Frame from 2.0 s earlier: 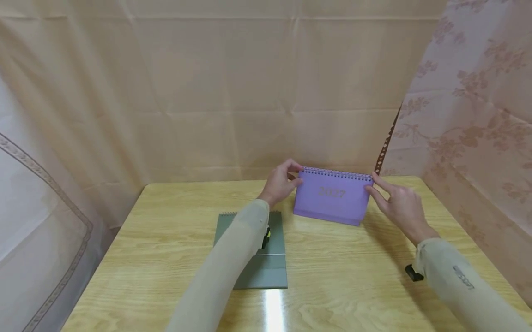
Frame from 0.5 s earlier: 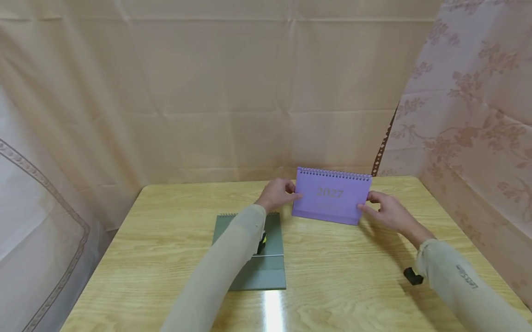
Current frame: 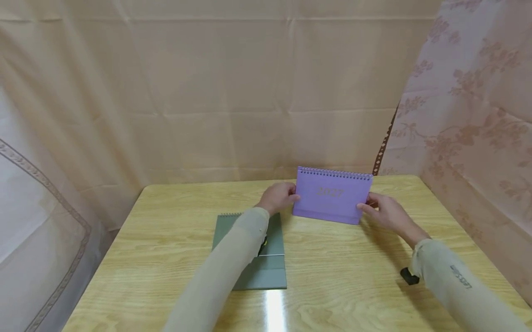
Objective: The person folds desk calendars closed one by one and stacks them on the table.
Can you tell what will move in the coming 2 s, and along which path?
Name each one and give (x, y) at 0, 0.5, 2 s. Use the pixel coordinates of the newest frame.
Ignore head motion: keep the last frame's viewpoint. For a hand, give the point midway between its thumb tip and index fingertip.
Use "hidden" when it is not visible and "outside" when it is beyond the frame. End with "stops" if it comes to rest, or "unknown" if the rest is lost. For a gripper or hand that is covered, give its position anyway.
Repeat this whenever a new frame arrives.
purple desk calendar: (331, 196) (332, 195) (318, 183)
left hand: (297, 198) (299, 197) (281, 189)
right hand: (358, 204) (362, 206) (352, 188)

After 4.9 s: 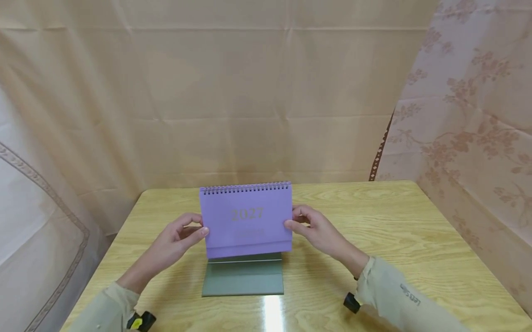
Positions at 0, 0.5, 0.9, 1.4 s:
left hand: (209, 228) (213, 222) (212, 223) (206, 218)

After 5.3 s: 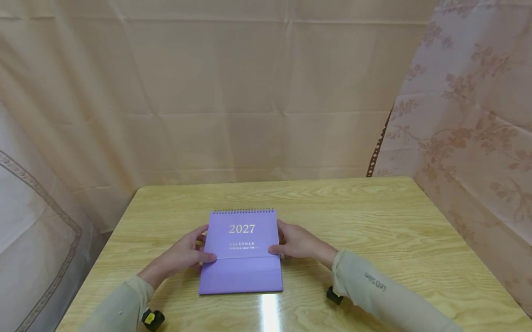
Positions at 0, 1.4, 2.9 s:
right hand: (269, 238) (273, 240) (273, 249)

